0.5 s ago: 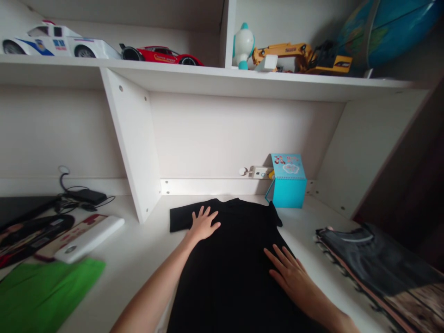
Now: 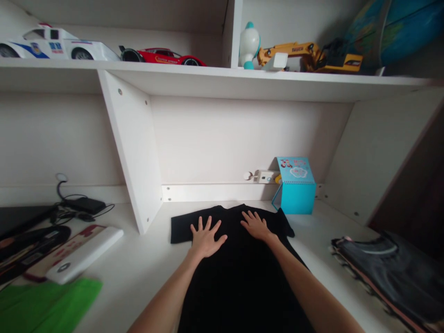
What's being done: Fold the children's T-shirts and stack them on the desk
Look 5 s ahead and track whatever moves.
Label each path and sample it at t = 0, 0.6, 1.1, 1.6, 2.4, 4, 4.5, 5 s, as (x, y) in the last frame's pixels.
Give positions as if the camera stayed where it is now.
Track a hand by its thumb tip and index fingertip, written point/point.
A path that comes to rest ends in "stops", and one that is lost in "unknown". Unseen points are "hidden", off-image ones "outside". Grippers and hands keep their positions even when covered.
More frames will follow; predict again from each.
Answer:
black T-shirt with white lettering: (237, 266) (242, 267) (245, 270) (243, 267) (247, 284) (270, 295) (264, 290) (254, 285)
right hand: (243, 219)/(243, 211) (278, 216)/(283, 217) (279, 211)/(278, 201) (243, 227)/(245, 215) (246, 231)/(248, 220) unknown

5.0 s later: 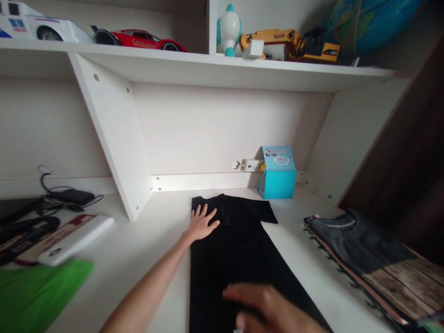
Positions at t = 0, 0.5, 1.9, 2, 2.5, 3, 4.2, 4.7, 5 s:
black T-shirt with white lettering: (234, 259) (239, 263) (224, 273) (225, 270) (222, 251) (222, 248) (226, 274) (225, 286) (226, 271)
left hand: (219, 222)/(216, 210) (218, 221)/(219, 212) (208, 210)/(208, 203) (205, 211)/(205, 204) (205, 213)/(207, 203) (204, 212)/(204, 204) (219, 236)/(214, 220) outside unknown

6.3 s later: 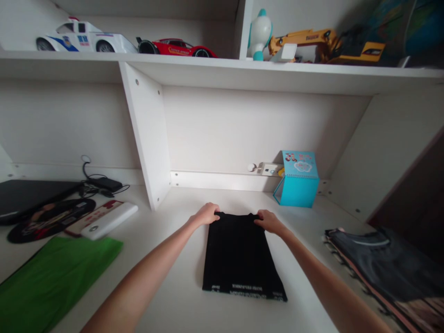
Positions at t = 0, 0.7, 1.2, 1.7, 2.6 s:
black T-shirt with white lettering: (241, 256) (246, 263) (244, 253) (241, 289) (250, 279)
left hand: (219, 216)/(220, 214) (214, 247)/(221, 238) (235, 254)/(238, 243) (235, 260)/(226, 234) (226, 261)/(225, 246)
right hand: (256, 218)/(259, 219) (281, 285)/(267, 277) (272, 281)/(264, 260) (254, 287)/(255, 254) (280, 272)/(276, 264)

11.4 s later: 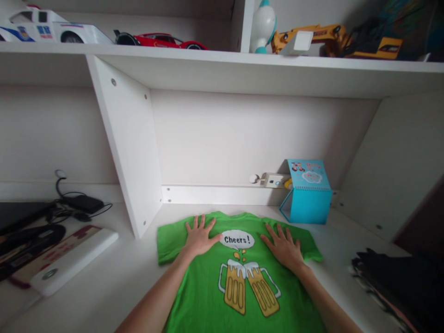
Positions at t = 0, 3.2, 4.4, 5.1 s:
green T-shirt with beer mug print: (244, 277) (264, 309) outside (248, 331)
left hand: (221, 235)/(215, 218) (239, 254)/(231, 234) (210, 227)/(209, 218) (214, 236)/(211, 222)

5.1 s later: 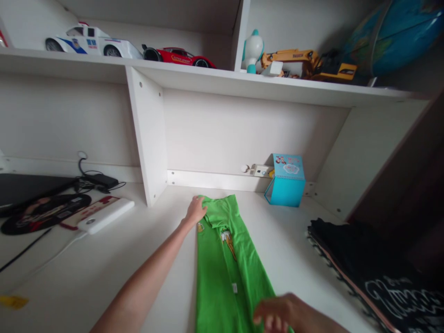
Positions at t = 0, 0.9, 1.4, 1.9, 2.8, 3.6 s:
green T-shirt with beer mug print: (228, 266) (224, 261) (230, 286) (238, 285) (226, 247) (254, 248)
left hand: (208, 207)/(207, 198) (226, 212)/(223, 202) outside/(229, 306) (203, 289)/(207, 281) (206, 216)/(205, 212) (230, 247)/(235, 243)

